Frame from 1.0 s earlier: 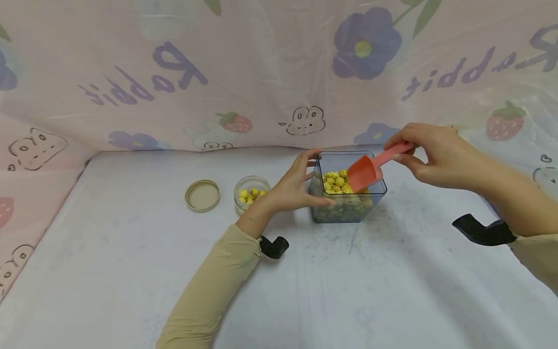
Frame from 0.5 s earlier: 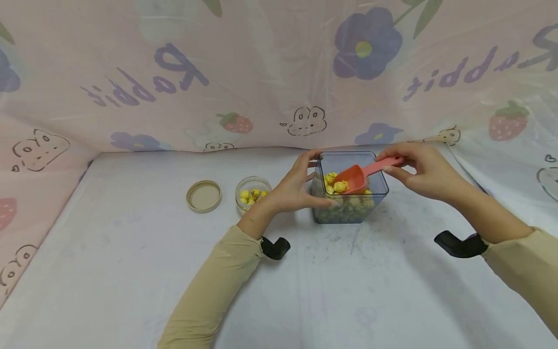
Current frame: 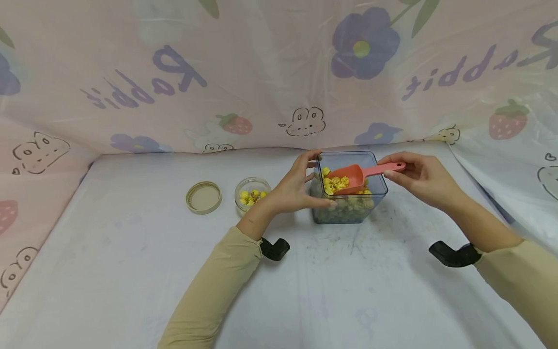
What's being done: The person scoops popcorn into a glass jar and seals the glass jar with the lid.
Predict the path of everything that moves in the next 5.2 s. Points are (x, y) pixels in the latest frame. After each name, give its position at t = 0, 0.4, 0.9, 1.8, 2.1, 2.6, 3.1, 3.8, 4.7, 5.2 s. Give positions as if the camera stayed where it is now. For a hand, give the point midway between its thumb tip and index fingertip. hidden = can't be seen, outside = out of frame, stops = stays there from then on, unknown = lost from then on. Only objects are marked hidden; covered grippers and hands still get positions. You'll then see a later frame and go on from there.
pink plastic scoop: (360, 174) (360, 173) (361, 172) (365, 164) (365, 162) (360, 158) (346, 155) (315, 155) (291, 164) (286, 165)
right hand: (386, 170) (386, 172) (390, 173) (395, 167) (396, 164) (390, 160) (377, 156) (345, 154) (317, 158) (312, 157)

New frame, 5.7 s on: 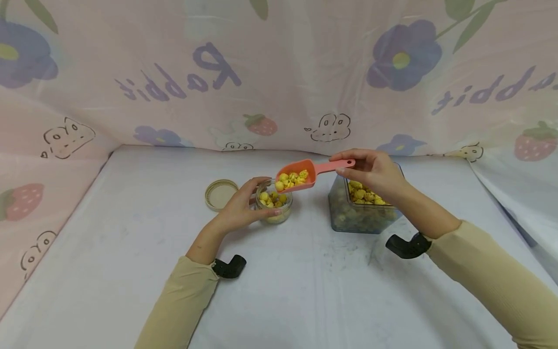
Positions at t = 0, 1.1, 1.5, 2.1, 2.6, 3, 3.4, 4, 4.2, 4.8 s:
pink plastic scoop: (310, 173) (311, 175) (312, 175) (326, 170) (342, 165) (357, 164) (370, 165) (389, 169) (394, 171) (399, 173)
left hand: (277, 196) (277, 197) (277, 196) (277, 195) (282, 189) (293, 183) (304, 182) (329, 183) (337, 186) (352, 186)
right hand: (338, 166) (338, 168) (339, 167) (357, 166) (376, 164) (392, 164) (405, 167) (424, 174) (429, 175) (435, 176)

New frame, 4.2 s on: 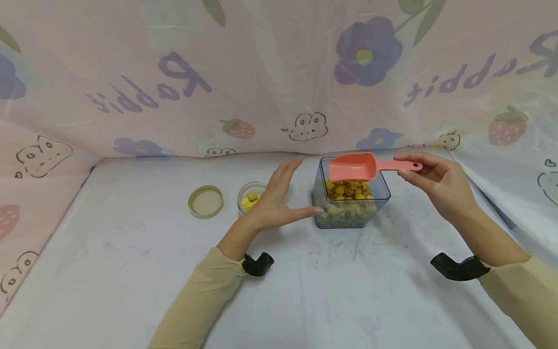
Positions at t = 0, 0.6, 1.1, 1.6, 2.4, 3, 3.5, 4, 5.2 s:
pink plastic scoop: (368, 166) (374, 167) (374, 167) (371, 169) (358, 173) (354, 178) (356, 183) (352, 184) (366, 184)
left hand: (314, 184) (328, 183) unknown
right hand: (401, 167) (407, 167) (407, 162) (403, 162) (383, 166) (378, 170) (383, 179) (376, 180) (394, 186)

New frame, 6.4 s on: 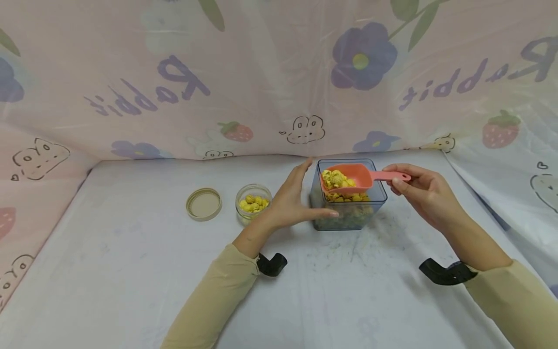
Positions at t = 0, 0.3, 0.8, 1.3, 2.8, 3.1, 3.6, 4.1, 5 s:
pink plastic scoop: (364, 177) (359, 176) (346, 171) (329, 168) (293, 170) (291, 171) (288, 175) stops
left hand: (327, 183) (312, 180) (291, 180) (272, 186) (259, 199) stops
right hand: (392, 179) (387, 176) (376, 171) (358, 167) (319, 165) (315, 165) (313, 168) (310, 170) (316, 171)

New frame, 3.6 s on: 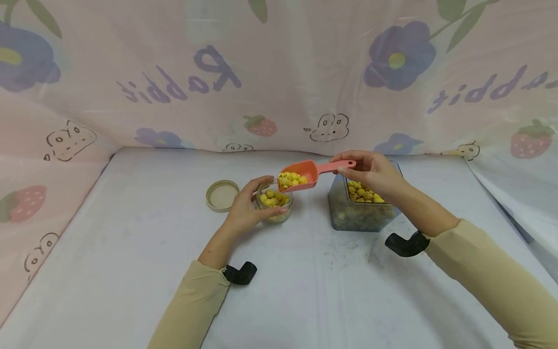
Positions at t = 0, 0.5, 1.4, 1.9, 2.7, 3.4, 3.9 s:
pink plastic scoop: (312, 173) (309, 176) (314, 176) (325, 170) (346, 162) (367, 162) (386, 163)
left hand: (280, 194) (281, 194) (281, 194) (282, 194) (292, 183) (317, 178) (334, 179)
right hand: (339, 167) (335, 169) (342, 170) (354, 167) (377, 162) (401, 163) (420, 166)

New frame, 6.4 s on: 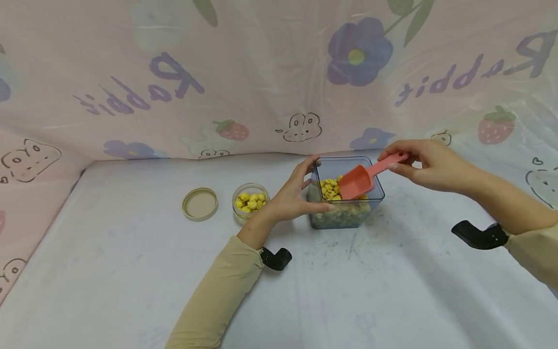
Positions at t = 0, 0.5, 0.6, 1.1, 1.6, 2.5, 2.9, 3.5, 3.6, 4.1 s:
pink plastic scoop: (364, 177) (353, 178) (353, 179) (351, 185) (346, 187) (357, 182) (357, 180) (363, 174) (364, 173) (370, 172)
right hand: (390, 166) (373, 167) (374, 170) (372, 176) (369, 179) (384, 178) (384, 178) (391, 175) (393, 174) (398, 174)

